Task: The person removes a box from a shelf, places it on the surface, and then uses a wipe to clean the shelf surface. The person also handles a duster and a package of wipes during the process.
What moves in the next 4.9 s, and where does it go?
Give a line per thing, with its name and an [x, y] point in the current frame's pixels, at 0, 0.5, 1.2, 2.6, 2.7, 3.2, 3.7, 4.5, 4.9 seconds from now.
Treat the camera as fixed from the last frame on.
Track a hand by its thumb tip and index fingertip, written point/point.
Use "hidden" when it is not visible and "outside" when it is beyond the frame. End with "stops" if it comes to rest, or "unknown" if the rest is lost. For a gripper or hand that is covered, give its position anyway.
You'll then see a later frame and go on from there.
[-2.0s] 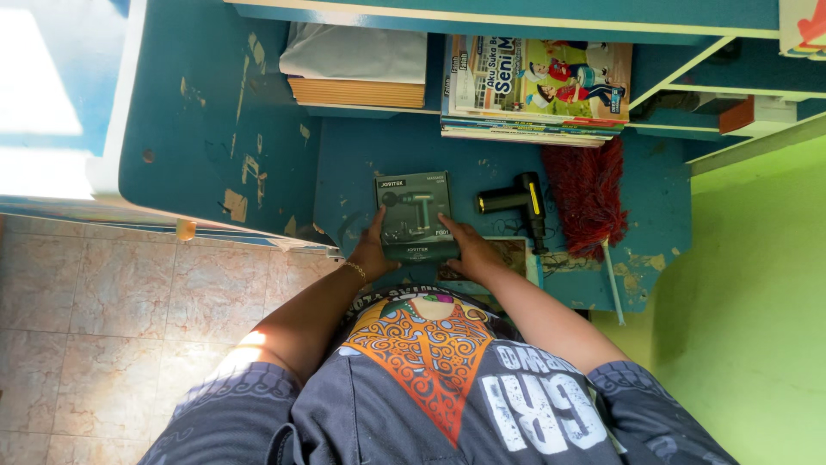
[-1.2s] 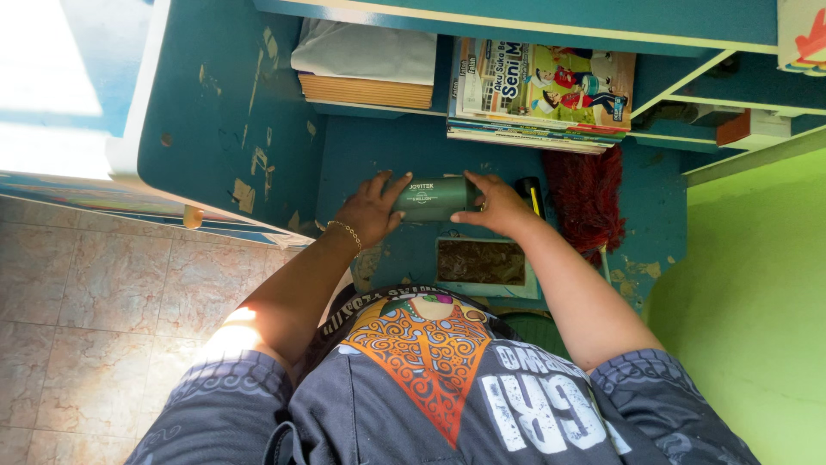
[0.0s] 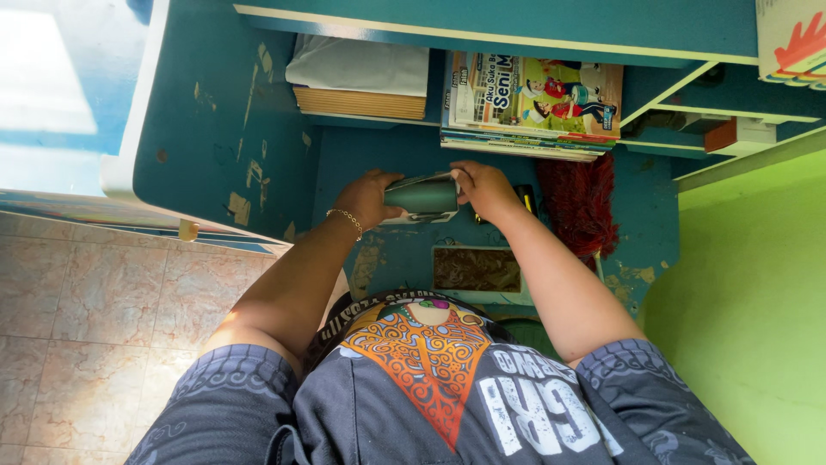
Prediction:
dark green product box: [421, 199] [420, 199] [422, 201] [415, 203] [417, 202] [416, 203] [420, 204] [425, 232] [513, 231]
left hand: [402, 217]/[402, 175] [401, 218]/[401, 179] [402, 222]/[397, 183] [376, 191]/[379, 174] [376, 187]/[379, 180] [372, 202]/[376, 187] [390, 234]/[394, 179] [400, 255]/[410, 211] [463, 269]/[499, 234]
right hand: [454, 173]/[453, 165] [451, 183]/[453, 168] [457, 190]/[454, 172] [456, 204]/[451, 175] [455, 203]/[451, 175] [456, 206]/[451, 176] [452, 216]/[451, 180] [448, 249]/[437, 212] [559, 262]/[535, 250]

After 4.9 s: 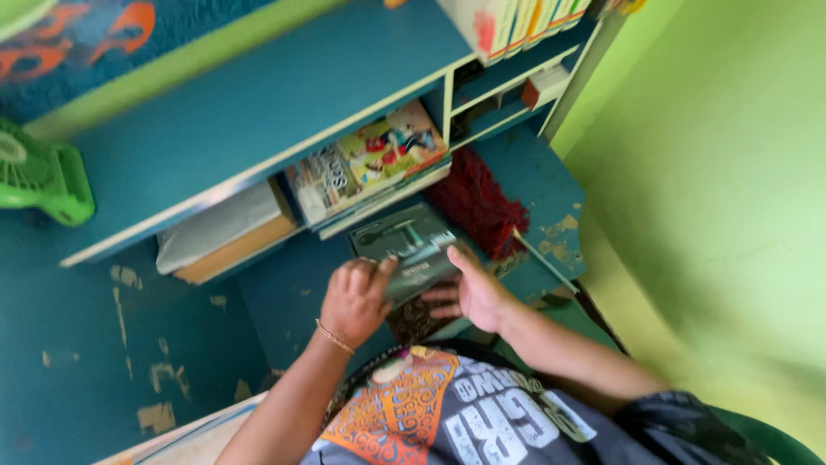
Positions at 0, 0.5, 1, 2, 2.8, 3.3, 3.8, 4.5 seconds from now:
dark green product box: [408, 251] [531, 132] [565, 62] hidden hidden hidden hidden hidden
black massage gun: [425, 226] [425, 226] [425, 226] [432, 228] [501, 156] [518, 88] [528, 85] [508, 175]
left hand: [389, 304]/[392, 262] [412, 278]/[424, 245] [378, 296]/[377, 259] [376, 295]/[370, 259] [376, 296]/[373, 260] [376, 299]/[372, 264] [375, 301]/[372, 266] [389, 285]/[384, 267]
right hand: [453, 255]/[442, 250] [577, 162]/[561, 160] [598, 47]/[605, 52] [442, 256]/[432, 213] [512, 191]/[521, 160] [514, 113]/[522, 92] [514, 99]/[521, 87] [529, 198]/[526, 175]

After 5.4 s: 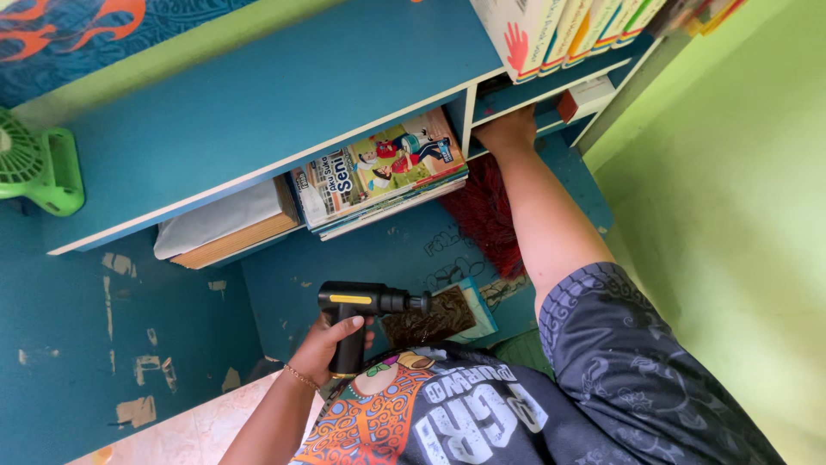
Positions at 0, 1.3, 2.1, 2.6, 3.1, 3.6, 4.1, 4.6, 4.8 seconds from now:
black massage gun: [360, 310] [344, 289] [250, 368] [241, 365] [253, 362] [328, 307] [484, 172] [510, 132] [505, 130]
small black toy: hidden [414, 286] [282, 223] hidden hidden hidden hidden hidden hidden
left hand: [360, 321]/[360, 309] [341, 296]/[354, 297] [242, 379]/[255, 374] [230, 378]/[240, 365] [242, 372]/[259, 365] [327, 314]/[330, 307] [378, 292]/[386, 282] [364, 306]/[373, 297] [362, 308]/[372, 298]
right hand: [465, 117]/[493, 80] [432, 289]/[429, 272] [308, 209]/[311, 193] [254, 210]/[261, 200] [235, 266]/[244, 236] [343, 330]/[353, 298] [489, 201]/[515, 191] [491, 138]/[520, 119] [489, 124]/[527, 103]

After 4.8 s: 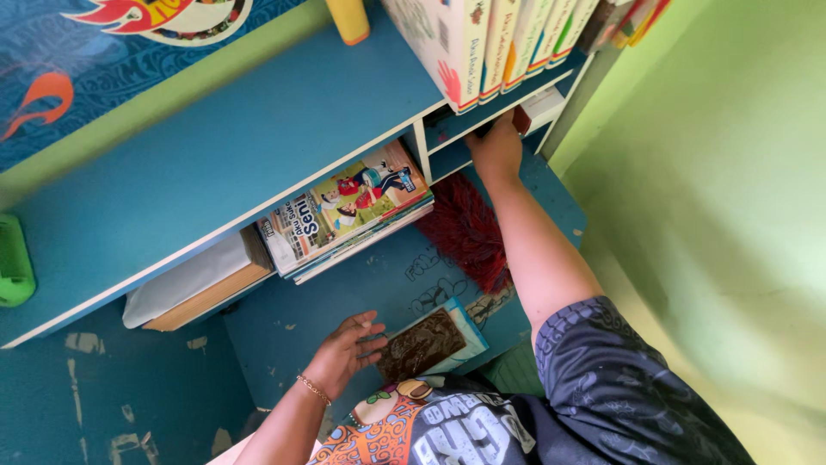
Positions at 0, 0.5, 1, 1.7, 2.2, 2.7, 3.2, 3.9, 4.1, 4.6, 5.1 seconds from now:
black massage gun: [480, 130] [494, 139] hidden hidden hidden hidden hidden hidden hidden hidden hidden
red fluffy duster: [465, 232] [465, 232] [465, 232] [381, 274] [455, 207] [538, 218] [467, 267] [448, 301] outside [270, 242] outside
brown and blue flat packets: [429, 344] [429, 344] [429, 344] [427, 344] [433, 342] [413, 345] [335, 354] [276, 387] [264, 393] [250, 402] [244, 405]
left hand: [365, 325]/[374, 315] [364, 329]/[374, 319] [363, 329]/[371, 319] [394, 373]/[385, 334] [395, 376]/[390, 348] [375, 374]/[372, 364] [308, 408]/[300, 408] [259, 445]/[247, 453] [247, 453]/[238, 453] [251, 452]/[240, 416] [261, 458]/[247, 425]
right hand: [463, 127]/[498, 101] [498, 148]/[498, 128] [488, 138]/[494, 132] [440, 304]/[425, 282] [481, 226]/[468, 204] [566, 288]/[572, 258] [490, 317]/[493, 300] [461, 335]/[466, 328] [409, 418]/[405, 406] [449, 211]/[427, 160] [314, 380]/[258, 361]

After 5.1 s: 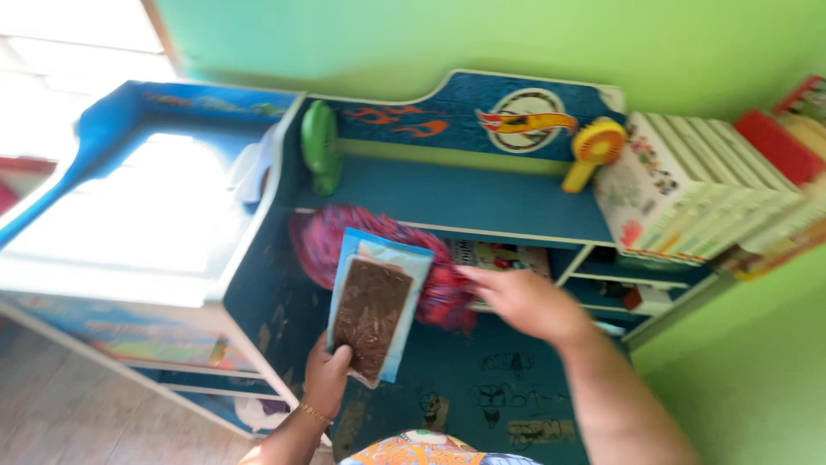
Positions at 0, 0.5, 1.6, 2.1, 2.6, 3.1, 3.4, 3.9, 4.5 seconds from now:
red fluffy duster: [385, 265] [415, 209] [179, 135] [113, 306] [181, 350] [230, 367] [350, 403] [389, 398] [389, 398]
brown and blue flat packets: [374, 307] [354, 318] [206, 372] [52, 361] outside outside [58, 390] [361, 316] [488, 329]
left hand: [346, 350]/[353, 325] [307, 363]/[319, 341] [161, 392]/[170, 380] [60, 379]/[70, 366] [1, 386]/[31, 385] [23, 363]/[60, 353] [155, 369]/[170, 365] [327, 354]/[340, 338] [490, 344]/[477, 305]
right hand: [478, 292]/[458, 266] [463, 267]/[452, 235] [177, 158]/[199, 164] [198, 296]/[145, 282] [233, 362]/[215, 350] [294, 367]/[258, 365] [400, 407]/[398, 391] [439, 378]/[420, 352] [497, 360]/[504, 334]

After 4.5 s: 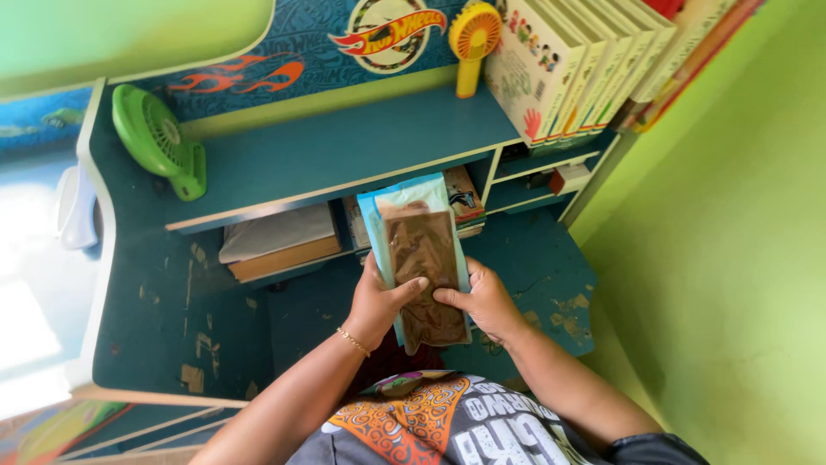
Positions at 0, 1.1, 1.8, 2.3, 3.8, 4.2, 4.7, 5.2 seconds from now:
brown and blue flat packets: [418, 264] [415, 300] [506, 238] [515, 212] stops
left hand: [422, 281]/[396, 245] [417, 337]/[402, 306] [413, 321]/[409, 308] [406, 330]/[407, 324] [399, 330]/[402, 323] [393, 329]/[395, 324] stops
right hand: [435, 294]/[433, 263] [429, 313]/[430, 286] [516, 262]/[518, 237] [520, 213]/[526, 203] [509, 189]/[520, 181] [499, 181]/[507, 179] [502, 177]/[500, 182] [529, 184]/[528, 186]

